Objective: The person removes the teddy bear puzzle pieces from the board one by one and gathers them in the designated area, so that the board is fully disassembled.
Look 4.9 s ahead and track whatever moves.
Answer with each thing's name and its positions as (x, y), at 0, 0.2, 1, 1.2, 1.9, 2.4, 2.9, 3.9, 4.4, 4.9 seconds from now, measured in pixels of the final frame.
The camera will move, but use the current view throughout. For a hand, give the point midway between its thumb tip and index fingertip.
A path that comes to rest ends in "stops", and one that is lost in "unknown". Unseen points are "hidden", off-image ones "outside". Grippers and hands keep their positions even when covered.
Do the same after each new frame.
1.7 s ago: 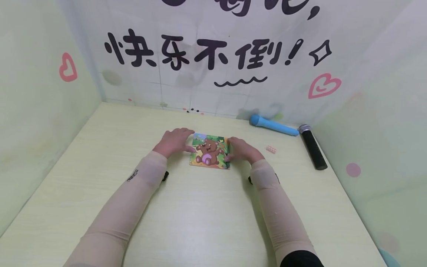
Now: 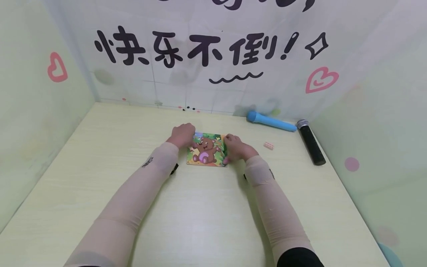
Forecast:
left hand: (195, 142) (195, 141) (195, 136) (195, 136) (195, 140) (196, 139) (197, 138) (196, 137) (192, 135) (187, 136)

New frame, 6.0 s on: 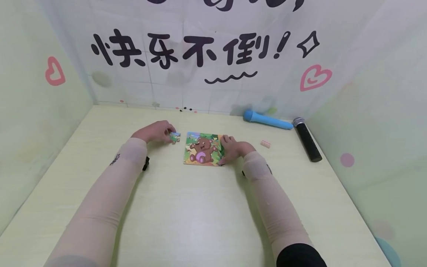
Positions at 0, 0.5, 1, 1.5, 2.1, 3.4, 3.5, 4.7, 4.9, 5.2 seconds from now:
left hand: (174, 137) (174, 134) (186, 134) (194, 139) (196, 139) (202, 138) stops

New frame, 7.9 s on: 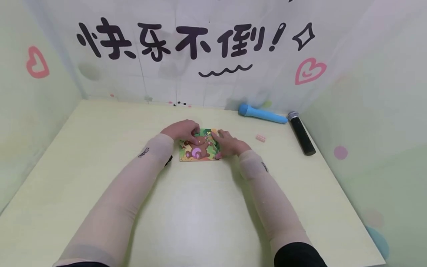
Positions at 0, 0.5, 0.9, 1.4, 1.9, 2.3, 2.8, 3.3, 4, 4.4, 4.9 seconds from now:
brown and green bear-head puzzle piece: (199, 136) (197, 136) (189, 131) (176, 128) (172, 126) (167, 125) (154, 125) (151, 129) (144, 131) stops
left hand: (198, 139) (194, 135) (186, 130) (172, 128) (168, 126) (163, 126) (150, 127) (147, 130) (140, 132) stops

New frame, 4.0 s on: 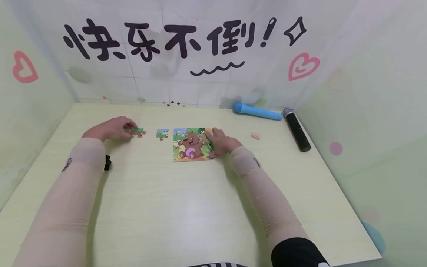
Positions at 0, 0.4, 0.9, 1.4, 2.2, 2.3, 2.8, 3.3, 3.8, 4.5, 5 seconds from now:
left hand: (132, 133) (132, 133) (133, 130) (155, 126) (193, 134) (194, 137) (196, 138) (199, 138) stops

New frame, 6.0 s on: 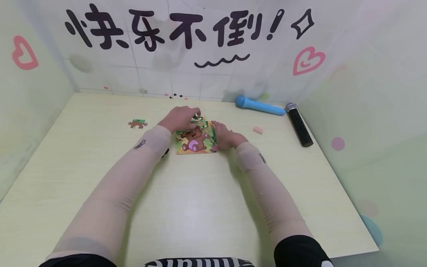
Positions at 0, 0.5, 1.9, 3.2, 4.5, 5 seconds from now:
green and yellow corner puzzle piece: (197, 120) (192, 119) (157, 115) (116, 121) (112, 128) hidden
left hand: (198, 121) (190, 118) (154, 114) (112, 120) (122, 116) (149, 118)

